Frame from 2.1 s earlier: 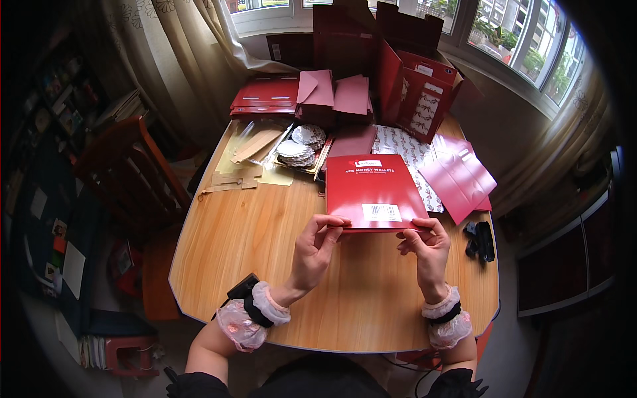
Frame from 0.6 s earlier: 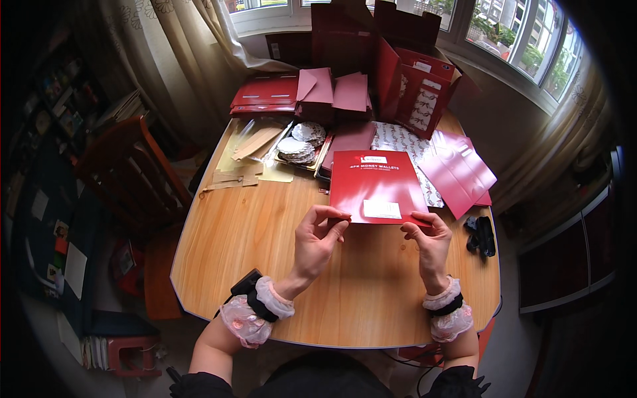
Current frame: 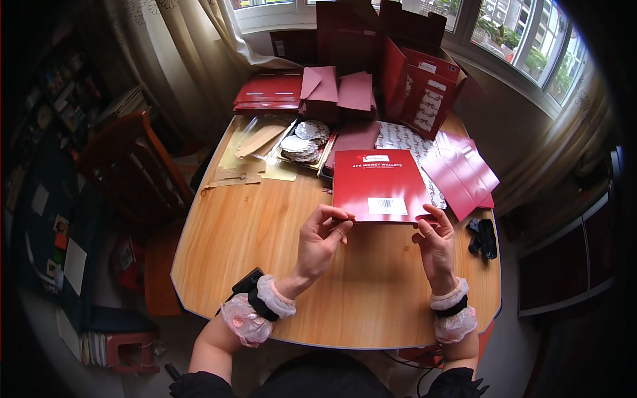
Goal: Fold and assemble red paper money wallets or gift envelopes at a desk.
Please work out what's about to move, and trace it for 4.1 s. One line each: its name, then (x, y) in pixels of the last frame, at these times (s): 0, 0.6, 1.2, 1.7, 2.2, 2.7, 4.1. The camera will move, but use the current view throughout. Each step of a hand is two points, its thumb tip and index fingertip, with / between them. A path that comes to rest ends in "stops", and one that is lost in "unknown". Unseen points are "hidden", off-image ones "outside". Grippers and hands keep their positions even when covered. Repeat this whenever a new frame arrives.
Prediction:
left hand: (349, 223)/(344, 216) (346, 223)/(346, 214) (341, 222)/(341, 202) (338, 221)/(341, 205) (337, 219)/(339, 210) (340, 221)/(342, 219) (347, 224)/(351, 210)
right hand: (419, 223)/(423, 205) (424, 224)/(434, 201) (427, 225)/(433, 202) (430, 225)/(432, 196) (426, 225)/(429, 200) (419, 225)/(420, 220) (422, 229)/(431, 231)

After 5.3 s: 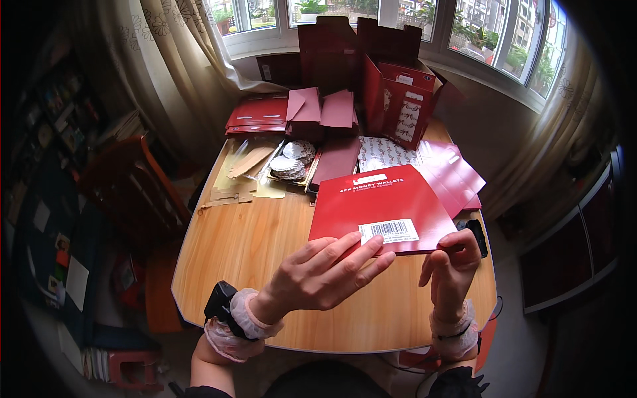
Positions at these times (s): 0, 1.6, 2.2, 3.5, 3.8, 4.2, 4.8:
red money wallet packaging box: (378, 209) (351, 304) (347, 318) (347, 319) (345, 318) (341, 317) (340, 314)
left hand: (361, 263)/(385, 253) (341, 265)/(365, 242) (335, 281)/(354, 264) (333, 280)/(352, 266) (332, 276)/(352, 263) stops
right hand: (432, 253)/(441, 244) (384, 251)/(378, 237) (372, 269)/(368, 263) (375, 271)/(378, 270) (371, 271)/(377, 266) (369, 272)/(362, 262) (370, 270)/(371, 267)

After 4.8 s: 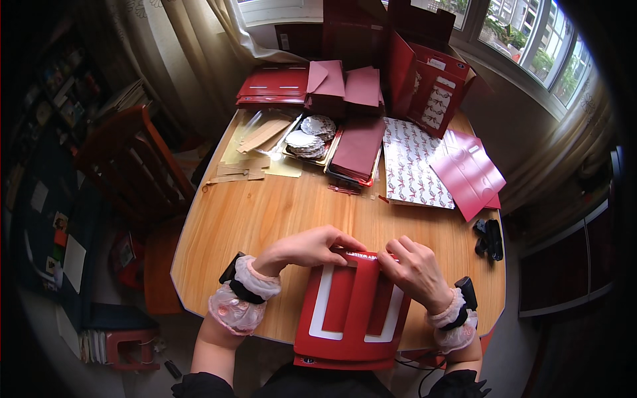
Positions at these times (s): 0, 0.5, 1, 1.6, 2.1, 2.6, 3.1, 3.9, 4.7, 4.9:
red money wallet packaging box: (354, 309) (355, 313) (361, 315) (351, 310) (360, 303) (368, 311) (372, 317) (379, 310) (373, 302) (373, 304)
left hand: (345, 266)/(366, 251) (348, 270)/(367, 256) (349, 273)/(368, 257) (342, 267)/(364, 253) (343, 265)/(358, 244) (349, 275)/(355, 261) (353, 286)/(357, 274) (347, 278)/(350, 268) (338, 259)/(340, 252) (335, 260)/(337, 256)
right hand: (390, 264)/(391, 261) (389, 267)/(388, 265) (388, 265)/(389, 265) (385, 269)/(379, 258) (388, 264)/(385, 253) (391, 275)/(390, 260) (397, 288)/(394, 272) (405, 279)/(400, 264) (401, 271)/(400, 255) (400, 270)/(397, 255)

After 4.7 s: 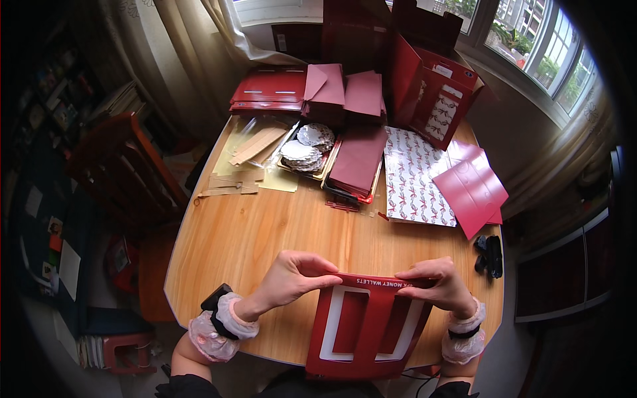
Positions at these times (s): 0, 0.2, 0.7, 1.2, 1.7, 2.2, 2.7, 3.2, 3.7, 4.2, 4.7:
red money wallet packaging box: (369, 324) (370, 327) (348, 339) (339, 344) (332, 336) (330, 343) (327, 342) (329, 336) (327, 332) (345, 324) (342, 335)
left hand: (335, 281)/(337, 273) (331, 282)/(333, 278) (343, 297)/(346, 289) (343, 304)/(344, 296) (335, 295)/(339, 287) (340, 303)/(347, 294) (341, 294)/(341, 293) (343, 287)/(343, 284) (339, 284)/(337, 281) (326, 284)/(331, 275) (345, 290)/(346, 289)
right hand: (399, 293)/(399, 277) (398, 292)/(396, 277) (373, 302)/(368, 288) (365, 310)/(361, 298) (369, 299)/(368, 289) (365, 298)/(362, 294) (365, 291)/(362, 291) (365, 283)/(365, 284) (371, 279)/(368, 278) (389, 267)/(386, 267) (373, 276)/(371, 276)

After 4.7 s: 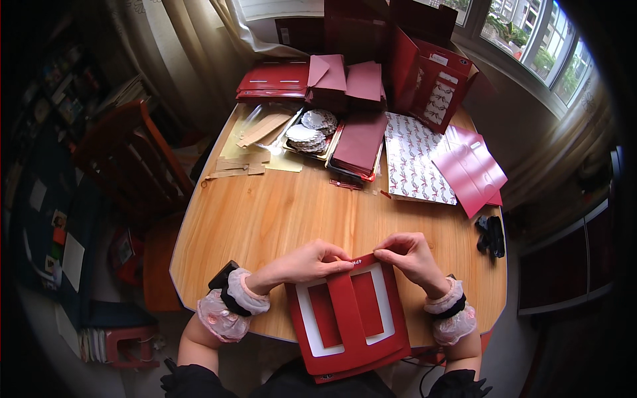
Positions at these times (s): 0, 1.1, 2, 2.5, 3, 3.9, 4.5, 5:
red money wallet packaging box: (347, 313) (363, 287) (364, 285) (356, 289) (356, 287) (369, 268) (369, 269) (359, 282)
left hand: (351, 267)/(351, 267) (345, 241)/(345, 245) (344, 239)/(345, 244) (342, 241)/(342, 246) (343, 240)/(344, 245) (336, 235)/(334, 238) (336, 234)/(335, 236) (339, 240)/(340, 240)
right hand: (377, 253)/(375, 253) (359, 292)/(354, 250) (352, 293)/(356, 250) (359, 296)/(371, 283) (380, 265)/(382, 261) (371, 280)/(372, 276) (369, 281)/(369, 275) (355, 287)/(364, 281)

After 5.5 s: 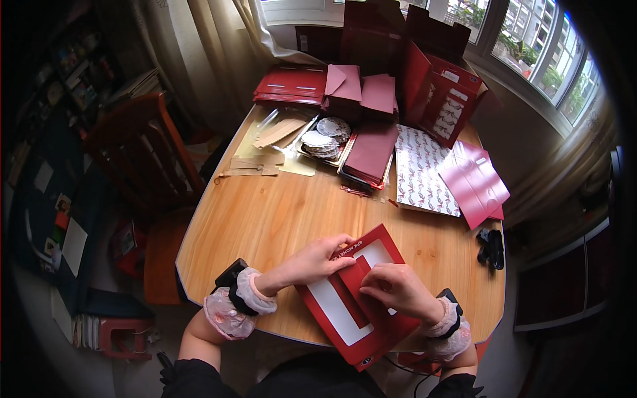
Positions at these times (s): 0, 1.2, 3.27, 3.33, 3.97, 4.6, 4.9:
red money wallet packaging box: (360, 295) (364, 306) (363, 308) (363, 308) (359, 319) (351, 302) (351, 298)
left hand: (353, 261)/(355, 245) (360, 272)/(353, 261) (356, 254)/(356, 253) (356, 254)/(355, 253) (359, 271)/(363, 267) (348, 249)/(349, 248) (343, 245)/(345, 243)
right hand: (365, 291)/(368, 286) (385, 256)/(390, 228) (394, 253)/(391, 253) (393, 254)/(390, 254) (378, 271)/(377, 271) (398, 253)/(396, 249) (400, 247)/(396, 243)

